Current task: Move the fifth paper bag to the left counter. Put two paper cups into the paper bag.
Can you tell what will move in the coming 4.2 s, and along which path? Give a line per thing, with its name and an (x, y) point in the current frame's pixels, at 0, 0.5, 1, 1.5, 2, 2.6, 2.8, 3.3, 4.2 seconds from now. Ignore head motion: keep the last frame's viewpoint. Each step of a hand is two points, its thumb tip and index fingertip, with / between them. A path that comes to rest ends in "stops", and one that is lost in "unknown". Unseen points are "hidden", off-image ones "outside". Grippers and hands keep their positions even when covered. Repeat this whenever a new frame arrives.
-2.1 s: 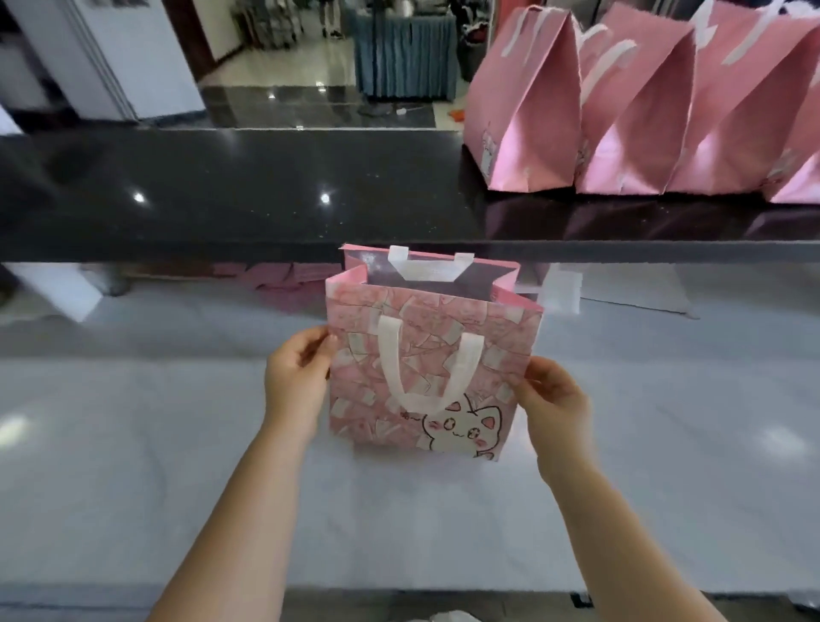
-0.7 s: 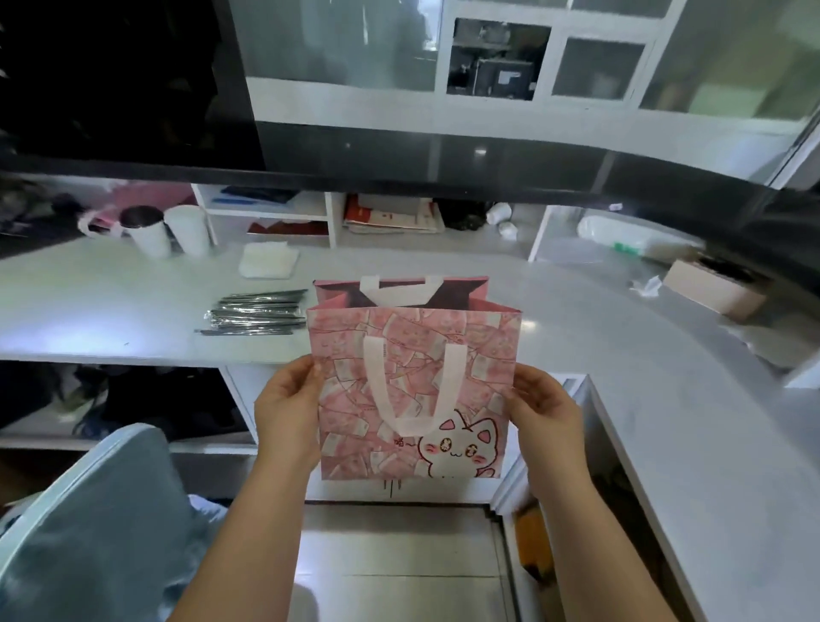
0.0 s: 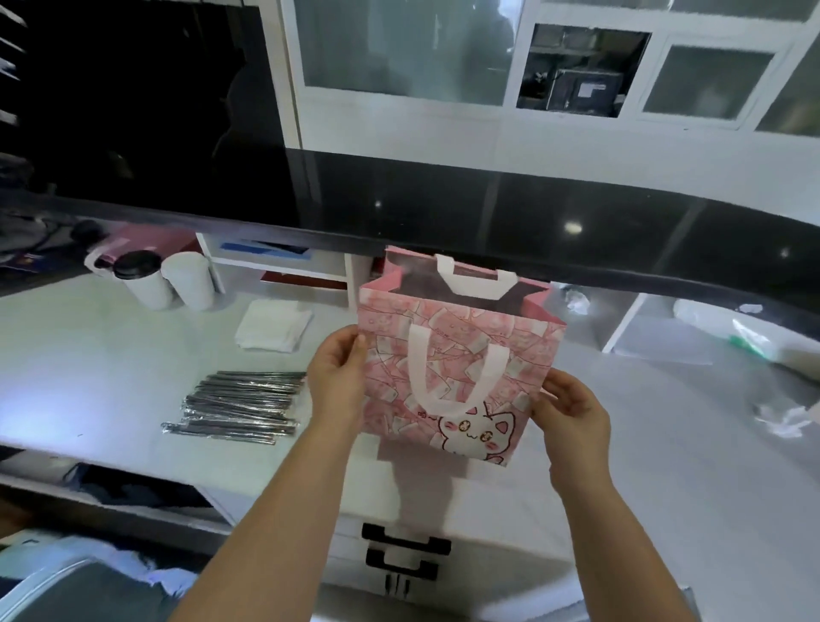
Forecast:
pink cat-print bag with white handles: (451, 365) (461, 359) (459, 354) (459, 354) (459, 354) (459, 354) (459, 354) (459, 354) (440, 352)
paper cup with black lid: (145, 280) (145, 280) (145, 280) (145, 280) (145, 280) (126, 279) (101, 251) (251, 195) (466, 293)
left hand: (361, 338)/(367, 330) (379, 375)/(375, 351) (431, 282)/(442, 274) (293, 234)/(302, 224) (111, 259)/(119, 243) (76, 287)/(82, 267) (58, 256)/(62, 233) (205, 191)/(212, 160) (426, 323)/(442, 261)
right hand: (527, 397)/(535, 370) (545, 390)/(545, 373) (486, 287)/(477, 277) (335, 230)/(324, 216) (157, 247)/(147, 235) (127, 289)/(109, 257) (109, 265)/(74, 227) (254, 208)/(219, 152) (451, 306)/(460, 242)

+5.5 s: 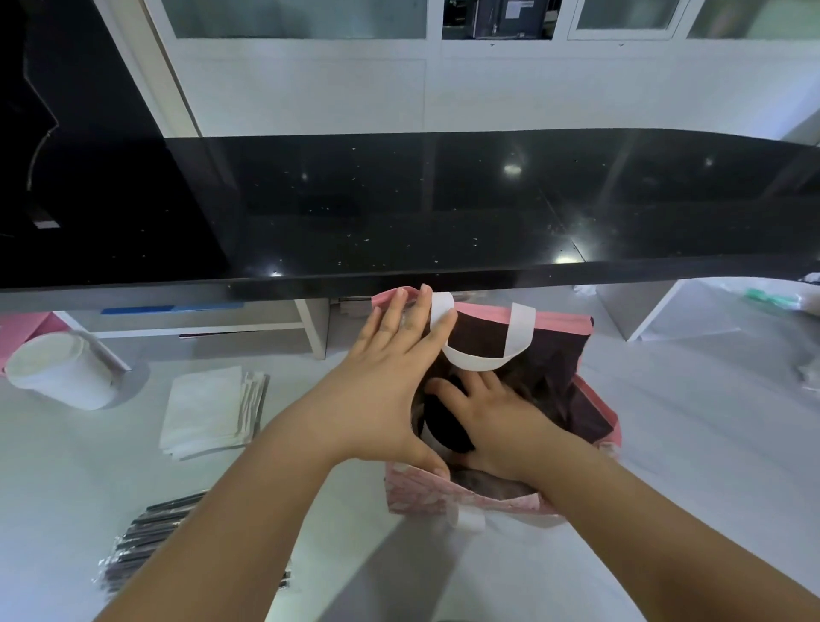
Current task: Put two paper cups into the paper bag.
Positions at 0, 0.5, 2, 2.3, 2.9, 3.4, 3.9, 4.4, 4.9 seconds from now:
pink cat-print bag with white handles: (493, 430) (489, 433) (463, 392) (463, 392) (463, 392) (463, 392) (463, 392) (479, 422) (466, 420)
paper cup with white lid: (64, 372) (64, 372) (64, 372) (64, 372) (29, 403) (67, 301) (503, 315) (544, 372) (502, 417)
left hand: (448, 463)/(456, 301) (443, 470)/(449, 314) outside outside outside outside (418, 306)/(418, 252) (498, 401)/(483, 313) (465, 422)/(461, 289)
right hand: (443, 450)/(427, 377) (419, 445)/(410, 381) (22, 393)/outside outside (44, 393)/outside (101, 311)/outside (521, 335)/(449, 241) (553, 409)/(510, 318) (504, 456)/(486, 379)

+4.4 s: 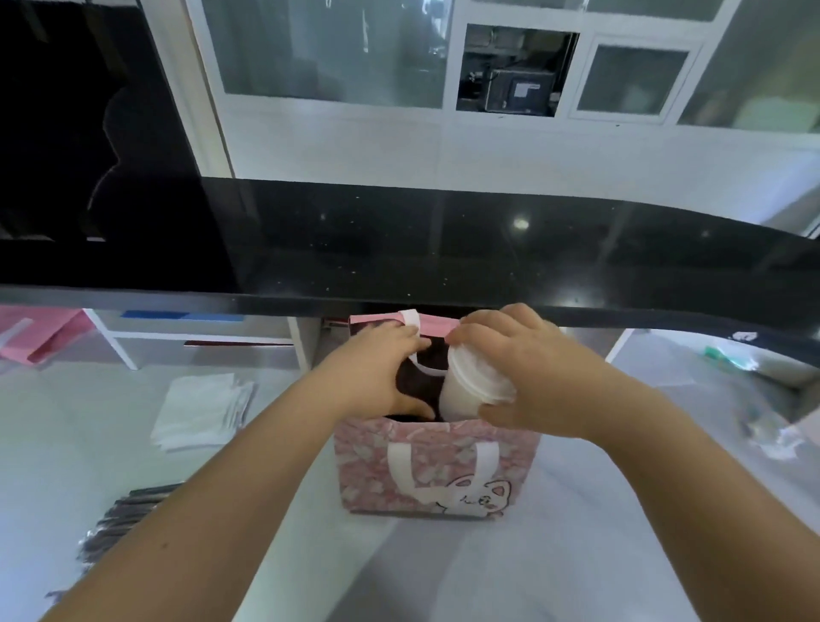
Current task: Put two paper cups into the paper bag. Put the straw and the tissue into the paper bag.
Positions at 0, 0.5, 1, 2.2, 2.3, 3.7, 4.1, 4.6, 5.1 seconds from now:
pink cat-print bag with white handles: (438, 442) (429, 440) (439, 446) (442, 452) (443, 454) (441, 438) (416, 446) (409, 445) (414, 456)
paper cup with white lid: (471, 383) (442, 424) (466, 421) (451, 452) (452, 455) hidden hidden hidden (444, 453)
left hand: (437, 408)/(437, 337) (413, 429)/(423, 316) (412, 443)/(430, 323) (421, 470)/(438, 337) (424, 475)/(440, 340) (358, 459)/(351, 417) (330, 436)/(339, 426) (319, 424)/(329, 415) (324, 425)/(316, 383)
right hand: (475, 413)/(444, 336) (439, 456)/(431, 390) (462, 433)/(448, 381) (428, 463)/(444, 396) (428, 465)/(443, 399) (537, 463)/(530, 431) (495, 462)/(489, 449) (502, 428)/(501, 427) (509, 407)/(509, 388)

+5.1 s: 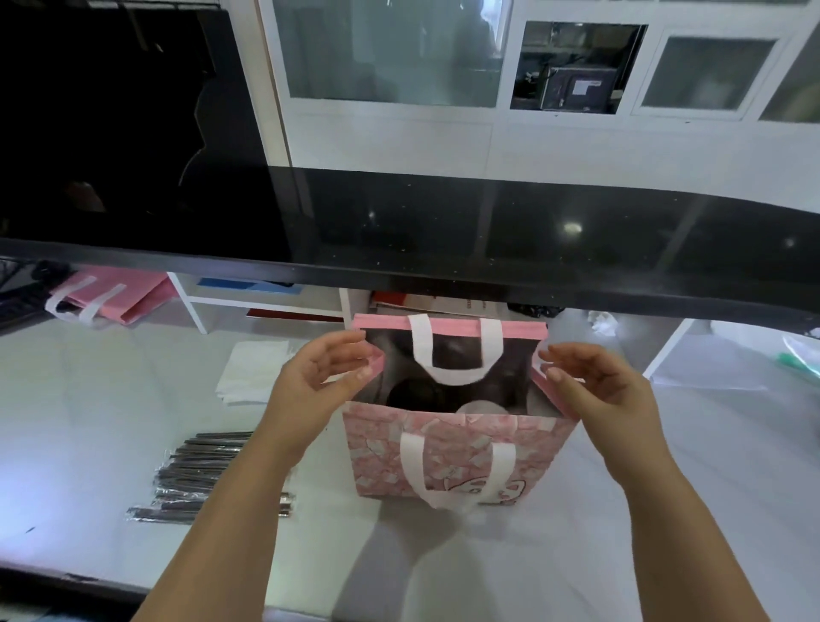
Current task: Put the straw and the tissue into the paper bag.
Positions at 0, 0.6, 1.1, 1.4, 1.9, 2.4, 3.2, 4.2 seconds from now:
pink cat-print bag with white handles: (452, 426) (452, 424) (451, 416) stops
left hand: (372, 370)/(366, 334) (380, 377)/(373, 371) (387, 357)/(382, 344) (385, 351)/(380, 338) (387, 350)/(383, 338) (389, 348)/(363, 337) (387, 342)/(382, 326) (383, 343)/(384, 334)
right hand: (551, 368)/(552, 351) (538, 395)/(544, 385) (535, 367)/(533, 368) (524, 363)/(535, 333) (529, 359)/(532, 375) (523, 366)/(531, 359) (508, 312)/(487, 301) (539, 385)/(538, 387)

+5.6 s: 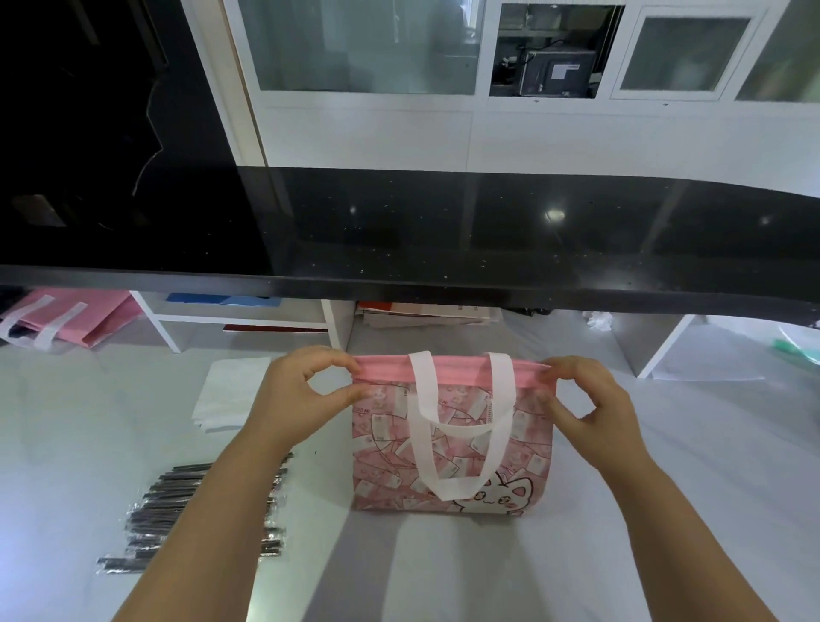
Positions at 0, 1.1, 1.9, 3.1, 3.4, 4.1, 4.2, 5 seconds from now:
left hand: (373, 388)/(364, 364) (443, 376)/(454, 363) (406, 380)/(398, 349) (363, 375)/(352, 365) (362, 383)/(364, 371) (360, 408)/(363, 411) (360, 408)/(362, 408) (395, 369)/(399, 352)
right hand: (536, 393)/(539, 378) (477, 383)/(465, 380) (527, 381)/(519, 362) (536, 380)/(530, 376) (401, 392)/(401, 370) (413, 339)/(410, 343) (411, 335)/(409, 338) (491, 393)/(484, 364)

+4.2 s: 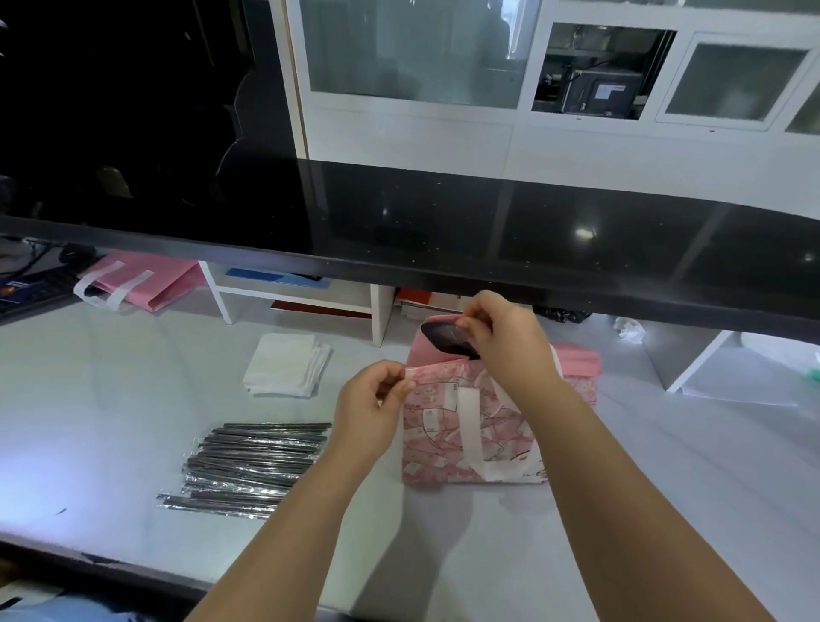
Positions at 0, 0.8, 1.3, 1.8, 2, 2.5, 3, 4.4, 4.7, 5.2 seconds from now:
pink cat-print bag with white handles: (480, 410) (477, 415) (475, 418) (488, 416) (496, 415) (496, 415) (496, 415) (496, 415) (496, 415) (482, 438)
two wrapped black straws: hidden hidden hidden hidden hidden hidden (249, 425) (252, 355) (331, 217) (487, 315)
left hand: (411, 380)/(415, 377) (445, 348)/(450, 333) (439, 354)/(444, 346) (452, 389)/(449, 385) (449, 365)/(450, 353) (264, 312)/(268, 288) (186, 459)/(195, 435) (175, 379)/(185, 362) (300, 283)/(309, 260) (437, 368)/(460, 324)
right hand: (464, 317)/(463, 320) (531, 380)/(528, 352) (539, 352)/(534, 352) (558, 297)/(562, 285) (553, 300)/(550, 288) (319, 317)/(305, 303) (263, 429)/(257, 423) (253, 363)/(250, 360) (323, 226)/(314, 233) (470, 325)/(452, 328)

